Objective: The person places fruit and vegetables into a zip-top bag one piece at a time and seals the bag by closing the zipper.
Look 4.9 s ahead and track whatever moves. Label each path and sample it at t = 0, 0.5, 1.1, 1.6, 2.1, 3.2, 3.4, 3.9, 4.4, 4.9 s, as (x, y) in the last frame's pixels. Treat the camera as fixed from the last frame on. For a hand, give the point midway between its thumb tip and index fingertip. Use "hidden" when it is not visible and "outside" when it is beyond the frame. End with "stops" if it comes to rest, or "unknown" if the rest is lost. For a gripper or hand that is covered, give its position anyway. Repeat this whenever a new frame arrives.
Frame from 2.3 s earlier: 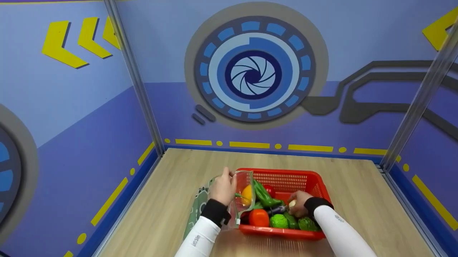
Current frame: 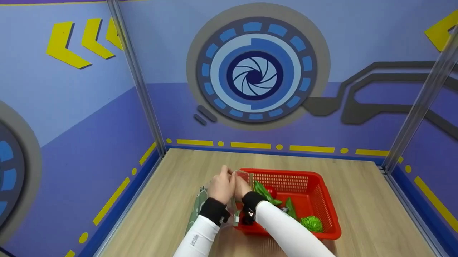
long green bean pods: (262, 191) (262, 191) (262, 191) (262, 191) (262, 191) (262, 191) (262, 191) (265, 187) (270, 182) (263, 187)

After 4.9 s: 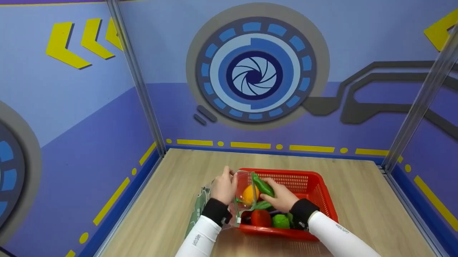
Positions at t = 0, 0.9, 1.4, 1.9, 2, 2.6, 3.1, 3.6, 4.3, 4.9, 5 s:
clear zip-top bag with green print: (216, 204) (216, 204) (214, 203) (214, 203) (213, 204) (219, 202) (211, 191) (200, 182) (226, 197) (219, 201) (219, 201)
pale cream vegetable: hidden hidden hidden hidden hidden hidden (215, 208) (193, 210) (218, 218) hidden hidden
left hand: (238, 176) (239, 176) (239, 176) (237, 176) (237, 176) (234, 174) (203, 159) (187, 146) (233, 163) (241, 170) (241, 171)
right hand: (262, 190) (237, 199) unknown

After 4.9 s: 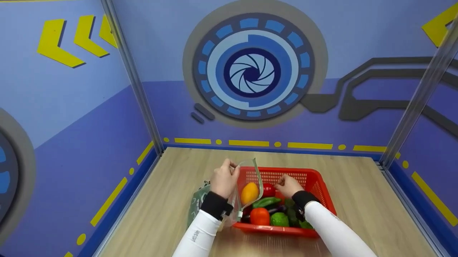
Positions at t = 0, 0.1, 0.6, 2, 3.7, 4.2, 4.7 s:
green cucumber: (292, 215) (292, 215) (292, 216) (289, 172) hidden hidden hidden
right hand: (280, 187) (284, 189) (288, 207) (289, 169) unknown

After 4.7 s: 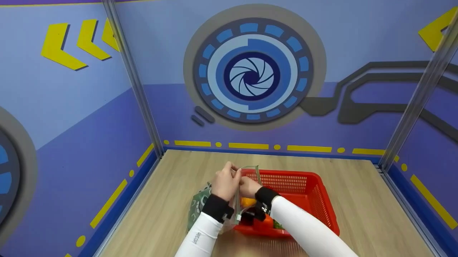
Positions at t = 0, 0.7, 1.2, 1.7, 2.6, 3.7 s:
leafy green artichoke: (307, 223) (307, 223) (307, 223) (307, 226) hidden (273, 167)

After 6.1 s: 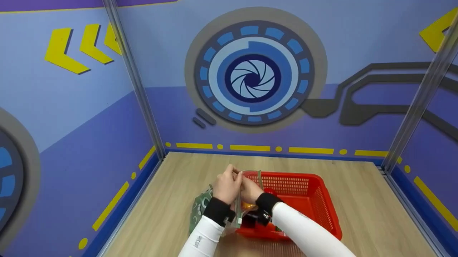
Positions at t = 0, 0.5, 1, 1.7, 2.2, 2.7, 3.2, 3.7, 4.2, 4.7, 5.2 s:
green chili pepper: (272, 207) (272, 207) (272, 207) (268, 207) (268, 208) (272, 204) (284, 179) (270, 176) (247, 194) hidden hidden

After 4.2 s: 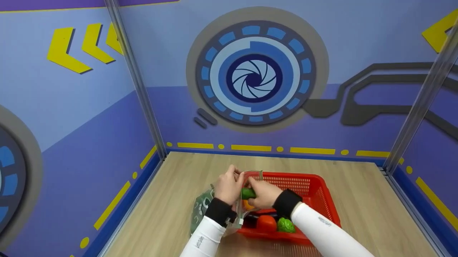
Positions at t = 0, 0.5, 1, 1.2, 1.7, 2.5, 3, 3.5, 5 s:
bumpy round green fruit: (286, 226) (286, 226) (286, 226) (286, 226) (286, 226) (286, 226) (285, 223) (289, 214) hidden
right hand: (249, 196) (237, 197) (239, 185) (241, 183) (251, 183) (280, 208) (279, 219) (289, 216) (231, 196)

